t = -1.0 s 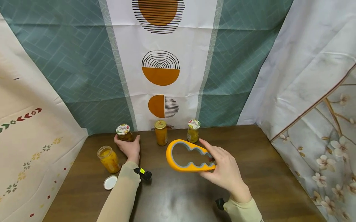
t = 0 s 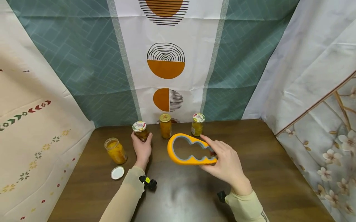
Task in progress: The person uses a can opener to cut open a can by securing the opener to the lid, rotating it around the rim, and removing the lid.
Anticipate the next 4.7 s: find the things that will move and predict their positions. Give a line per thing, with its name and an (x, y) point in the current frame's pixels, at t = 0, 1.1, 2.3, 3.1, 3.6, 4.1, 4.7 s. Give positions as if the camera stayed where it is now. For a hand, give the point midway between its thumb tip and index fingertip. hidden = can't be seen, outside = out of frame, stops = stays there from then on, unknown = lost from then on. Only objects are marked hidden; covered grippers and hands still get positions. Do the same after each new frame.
orange and gray jar opener: (192, 150) (187, 155) (181, 161) (178, 162) stops
glass jar of brown preserves: (142, 134) (179, 168) hidden hidden hidden hidden hidden
white fruit-patterned jar lid: (139, 126) (182, 158) (186, 161) (183, 162) stops
left hand: (141, 132) (182, 164) (184, 168) (184, 170) (184, 170) (185, 171) (185, 173)
right hand: (200, 151) (195, 155) (190, 156) (190, 158) stops

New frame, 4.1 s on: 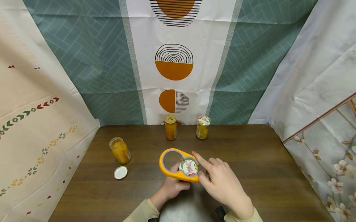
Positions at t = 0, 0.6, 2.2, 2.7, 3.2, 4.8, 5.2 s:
orange and gray jar opener: (184, 166) (184, 166) (185, 171) (184, 180) (184, 182) (184, 180) (185, 178)
glass jar of brown preserves: hidden hidden hidden (188, 186) hidden (186, 185) (181, 176)
white fruit-patterned jar lid: (189, 167) (189, 167) (190, 172) (189, 179) (188, 181) (188, 179) (190, 178)
left hand: (190, 175) (189, 177) (190, 186) (189, 188) unknown
right hand: (196, 162) (196, 163) (191, 172) (189, 182) (189, 184) (189, 183) (191, 181)

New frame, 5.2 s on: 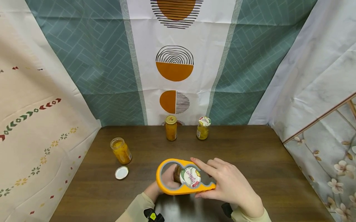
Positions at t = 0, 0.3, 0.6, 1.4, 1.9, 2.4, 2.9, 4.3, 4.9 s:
glass jar of brown preserves: (181, 176) (174, 163) (163, 153) (152, 147) (152, 147) (151, 147) (152, 150) stops
left hand: (186, 179) (179, 165) (166, 152) (154, 148) (153, 149) (153, 148) (151, 146) (148, 143) (181, 156)

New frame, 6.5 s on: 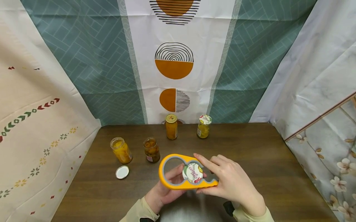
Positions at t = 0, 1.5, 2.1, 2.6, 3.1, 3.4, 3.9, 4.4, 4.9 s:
orange and gray jar opener: (187, 172) (185, 178) (186, 178) (186, 178) (188, 176) (190, 174) (196, 168) stops
white fruit-patterned jar lid: (192, 172) (190, 178) (191, 177) (190, 177) (189, 176) (185, 172) (179, 166) (175, 164) (159, 174)
left hand: (190, 166) (189, 171) (190, 171) (188, 172) (190, 170) (186, 169) (180, 163) (174, 162) (162, 174)
right hand: (194, 175) (192, 179) (192, 177) (193, 176) (195, 176) (197, 174) (203, 170) stops

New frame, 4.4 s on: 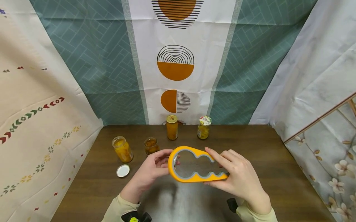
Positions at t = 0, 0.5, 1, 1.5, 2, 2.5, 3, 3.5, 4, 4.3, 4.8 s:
orange and gray jar opener: (197, 165) (197, 166) (196, 166) (195, 166) (197, 166) (197, 167) (197, 166) (198, 165) (202, 163) (205, 161) (207, 159)
white fruit-patterned jar lid: (175, 162) (159, 173) (155, 172) stops
left hand: (174, 160) (162, 173) (156, 174) (154, 174) (156, 173) (156, 174) (156, 173) (156, 172) (162, 171) (175, 166) (179, 151)
right hand: (203, 167) (204, 167) (203, 168) (203, 168) (204, 168) (204, 169) (205, 169) (205, 167) (209, 166) (211, 164) (214, 163)

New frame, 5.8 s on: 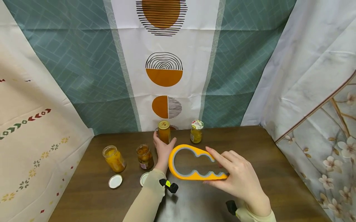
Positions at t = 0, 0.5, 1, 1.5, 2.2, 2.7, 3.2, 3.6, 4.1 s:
tall orange jar with gold lid: (164, 132) (164, 131) (164, 131) (165, 134) (166, 136) (171, 140) (176, 153) (179, 160) (188, 168)
left hand: (164, 134) (165, 133) (164, 133) (165, 136) (167, 137) (171, 142) (180, 153) (183, 162) (192, 171)

